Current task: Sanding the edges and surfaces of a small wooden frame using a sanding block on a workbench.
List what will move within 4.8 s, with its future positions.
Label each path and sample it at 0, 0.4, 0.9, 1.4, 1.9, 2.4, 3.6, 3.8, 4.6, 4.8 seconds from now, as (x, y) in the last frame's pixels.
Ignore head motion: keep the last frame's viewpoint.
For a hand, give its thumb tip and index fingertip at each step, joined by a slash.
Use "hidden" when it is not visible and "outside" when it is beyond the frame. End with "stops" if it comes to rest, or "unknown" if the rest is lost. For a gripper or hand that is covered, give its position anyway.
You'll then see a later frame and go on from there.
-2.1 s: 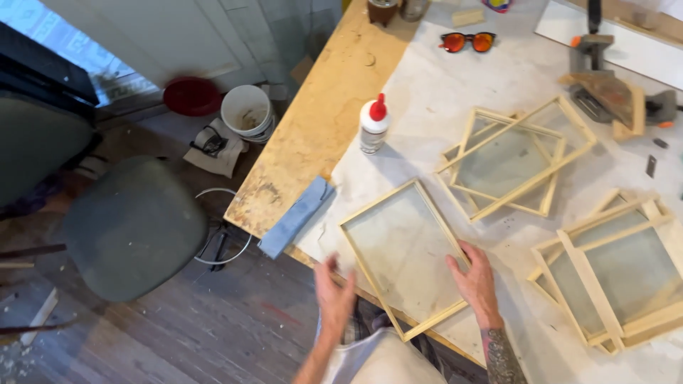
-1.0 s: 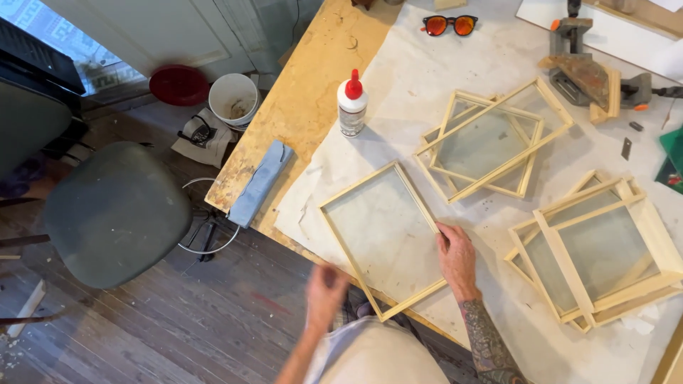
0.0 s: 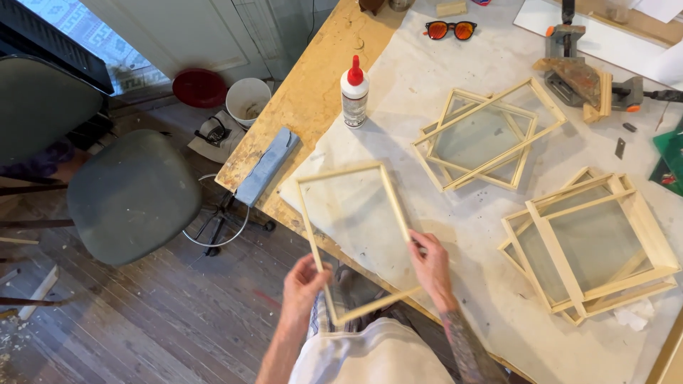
light wooden picture frame: (360, 241) (335, 230) (362, 227) (326, 236) (219, 239) (35, 251) (157, 65) (175, 50) (169, 58) (168, 60)
clear glass pane: (360, 241) (336, 229) (387, 223) (419, 266) (416, 269) (407, 250) (407, 250) (407, 250) (418, 255) (417, 264)
left hand: (328, 274)/(323, 258) (314, 257)/(303, 235) (363, 246)/(360, 229) (330, 264)/(332, 245) (226, 297)/(227, 277) (67, 313)/(76, 289) (144, 121)/(160, 113) (154, 98)/(171, 93) unknown
right hand: (409, 246)/(408, 234) (368, 252)/(371, 241) (383, 233)/(385, 216) (457, 327)/(466, 305) (400, 301)/(415, 295) (394, 268)/(410, 270) (294, 195)/(293, 192) (334, 232)/(345, 242) (353, 221)/(377, 216) (321, 195)/(340, 192)

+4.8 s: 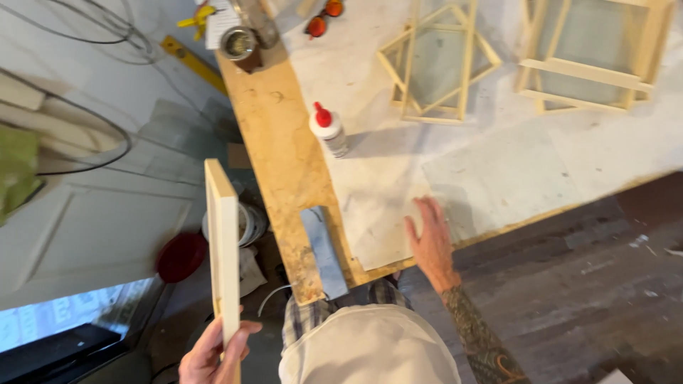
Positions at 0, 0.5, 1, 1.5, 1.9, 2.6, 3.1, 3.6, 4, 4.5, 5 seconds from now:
light wooden picture frame: (223, 261) (209, 206) (209, 161) (214, 182) (269, 236) (304, 218) stops
sanding block with blue sandpaper: (324, 253) (322, 245) (327, 249) (333, 248) (374, 350) (359, 333) (314, 298) (307, 313) (301, 309) (296, 318) (295, 330)
left hand: (242, 330)/(241, 309) (249, 268)/(246, 250) (215, 228)/(222, 209) (217, 249)/(227, 234) (233, 278)/(246, 274) (271, 254)/(288, 247) (283, 310)/(302, 297) (273, 318)/(288, 298) (278, 321)/(289, 304) (276, 321)/(293, 305) (250, 329)/(277, 310)
right hand: (406, 220)/(413, 202) (304, 255)/(321, 227) (306, 249)/(318, 226) (308, 258)/(327, 234) (363, 352)/(374, 338) (349, 337)/(348, 312) (282, 314)/(315, 301) (279, 325)/(306, 310) (284, 322)/(303, 318) (283, 335)/(298, 309) (293, 339)/(308, 328)

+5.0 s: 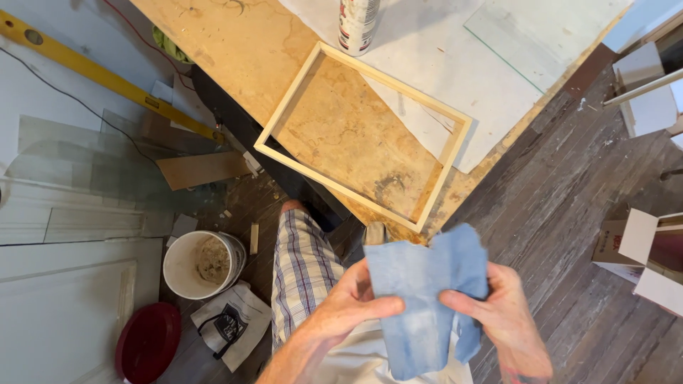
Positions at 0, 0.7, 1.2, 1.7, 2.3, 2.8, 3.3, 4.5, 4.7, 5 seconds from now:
sanding block with blue sandpaper: (414, 299) (372, 304) (405, 275) (413, 272) (411, 270) (408, 271) (408, 264) (393, 247) (371, 261) (364, 269)
left hand: (403, 304)/(406, 266) (400, 321)/(380, 305) (411, 289)/(397, 252) (404, 268)/(400, 229) (407, 273)/(408, 233) (386, 236)/(405, 231) (388, 235)/(401, 220) (412, 251)/(395, 191) (392, 268)/(385, 208) (377, 265)/(379, 219)
right hand: (441, 297)/(445, 276) (465, 323)/(464, 311) (452, 260)/(456, 264) (440, 256)/(455, 265) (433, 260)/(442, 266) (426, 267)/(438, 273) (420, 267)/(428, 268) (403, 280)/(405, 250) (382, 297)/(377, 271) (375, 305)/(371, 277)

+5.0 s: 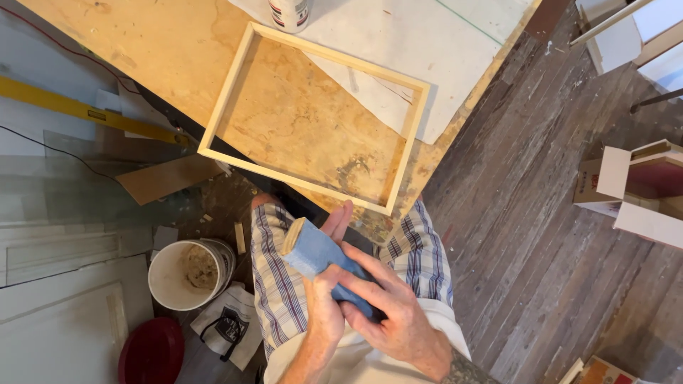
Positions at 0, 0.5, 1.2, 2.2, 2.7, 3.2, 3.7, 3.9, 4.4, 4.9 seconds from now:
light wooden picture frame: (316, 117) (316, 117) (313, 106) (305, 110) (306, 106) (305, 106) (305, 109) (307, 110) (304, 106) (303, 106)
sanding block with blue sandpaper: (329, 267) (419, 227) (412, 191) (387, 183) (418, 183) (391, 200) (397, 178) (415, 195) (390, 194) (412, 172)
left hand: (339, 262)/(338, 210) (387, 242)/(369, 201) (374, 203)/(374, 194) (365, 206)/(362, 198) stops
right hand: (347, 301)/(338, 273) (421, 258)/(430, 225) (412, 220)/(408, 192) (391, 211)/(381, 187) (409, 215)/(401, 191) (391, 225)/(382, 201) (399, 211)/(392, 186) (406, 221)/(397, 197) (391, 221)/(384, 197) (405, 207)/(400, 182)

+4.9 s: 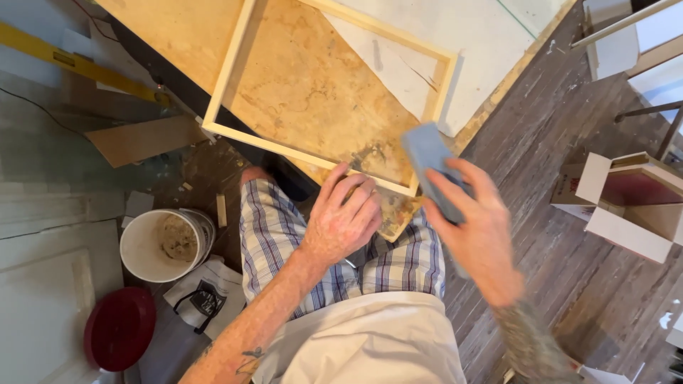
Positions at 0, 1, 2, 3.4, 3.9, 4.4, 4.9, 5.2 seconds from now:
sanding block with blue sandpaper: (438, 172) (420, 174) (408, 185) (433, 200) (412, 178) (443, 190) (409, 189) (409, 175)
right hand: (425, 207)/(425, 181) (414, 206)/(413, 180) (408, 212)/(407, 188) (422, 224)/(420, 199) (409, 210)/(408, 185) (428, 217)/(426, 193) (409, 217)/(406, 194) (408, 206)/(406, 180)

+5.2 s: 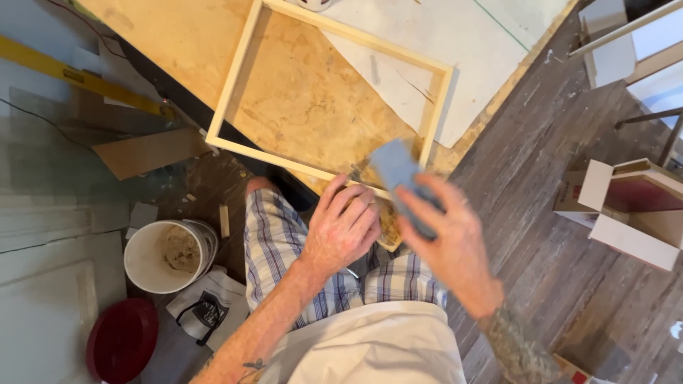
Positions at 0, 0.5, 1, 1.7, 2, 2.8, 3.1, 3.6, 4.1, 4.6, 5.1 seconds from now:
light wooden picture frame: (332, 100) (329, 105) (331, 101) (332, 101) (336, 99) (380, 149) (381, 168) (382, 120) (364, 79) (354, 95) (355, 104)
sanding block with blue sandpaper: (407, 187) (433, 208) (412, 187) (412, 210) (419, 222) (538, 281) (532, 285) (507, 277) (502, 281) (491, 270) (472, 248)
left hand: (379, 212)/(375, 208) (377, 213)/(374, 209) (377, 210)/(374, 208) (376, 211)/(374, 208) (365, 211)/(375, 204) (465, 315)/(474, 286) (413, 303)/(421, 272) (314, 224)/(334, 212) (307, 179)/(319, 171) (305, 202)/(327, 180) (380, 218)/(401, 215)
right hand: (407, 217)/(404, 192) (421, 232)/(419, 209) (410, 219)/(408, 195) (411, 235)/(407, 213) (421, 255)/(419, 230) (527, 282)/(548, 258) (520, 284)/(542, 263) (498, 278)/(516, 255) (491, 282)/(509, 257) (481, 275)/(494, 250) (461, 260)/(470, 236)

